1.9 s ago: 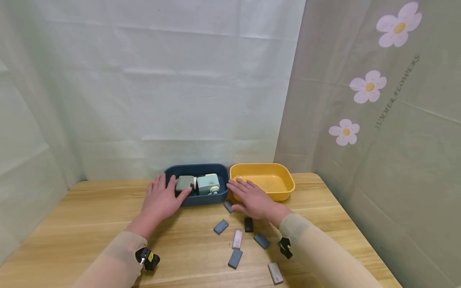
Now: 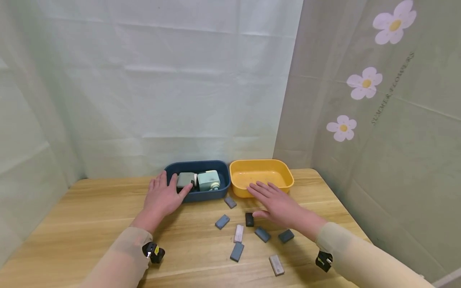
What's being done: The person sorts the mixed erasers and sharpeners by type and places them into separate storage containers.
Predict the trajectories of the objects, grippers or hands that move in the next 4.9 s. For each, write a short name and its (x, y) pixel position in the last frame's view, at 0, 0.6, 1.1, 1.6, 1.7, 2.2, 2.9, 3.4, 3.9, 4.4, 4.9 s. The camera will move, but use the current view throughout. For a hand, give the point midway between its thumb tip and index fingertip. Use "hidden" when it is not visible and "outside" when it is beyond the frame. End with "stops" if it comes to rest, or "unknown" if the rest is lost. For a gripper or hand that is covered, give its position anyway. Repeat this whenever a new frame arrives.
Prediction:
blue-gray eraser: (286, 236) (286, 236) (286, 236) (286, 236) (286, 236) (286, 236) (285, 236) (284, 232) (281, 211) (278, 193) (274, 183)
right hand: (243, 202) (258, 211) (270, 219) (276, 227) (277, 229) (278, 234) (276, 235) (275, 231) (274, 213) (271, 195) (268, 184)

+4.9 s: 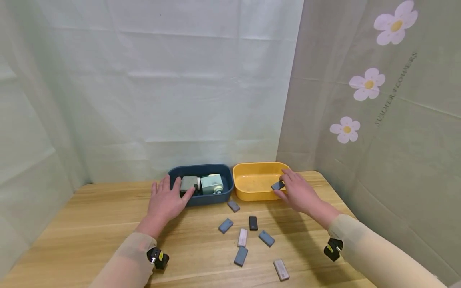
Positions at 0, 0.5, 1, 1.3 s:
blue-gray eraser: (277, 186) (274, 179) (270, 177) (269, 175)
right hand: (271, 187) (268, 182) (265, 179) (263, 178)

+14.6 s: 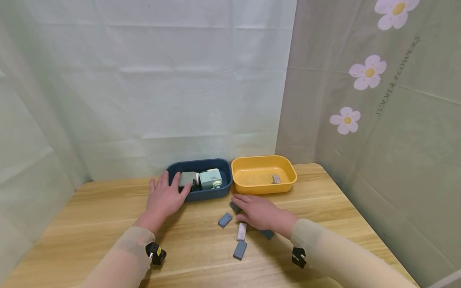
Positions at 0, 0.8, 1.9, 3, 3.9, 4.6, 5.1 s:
slate gray eraser: (235, 206) (233, 207) (232, 209) (236, 209) (240, 204) (252, 188) (260, 177)
right hand: (227, 210) (224, 210) (221, 211) (234, 214) (238, 207) (250, 191) (257, 180)

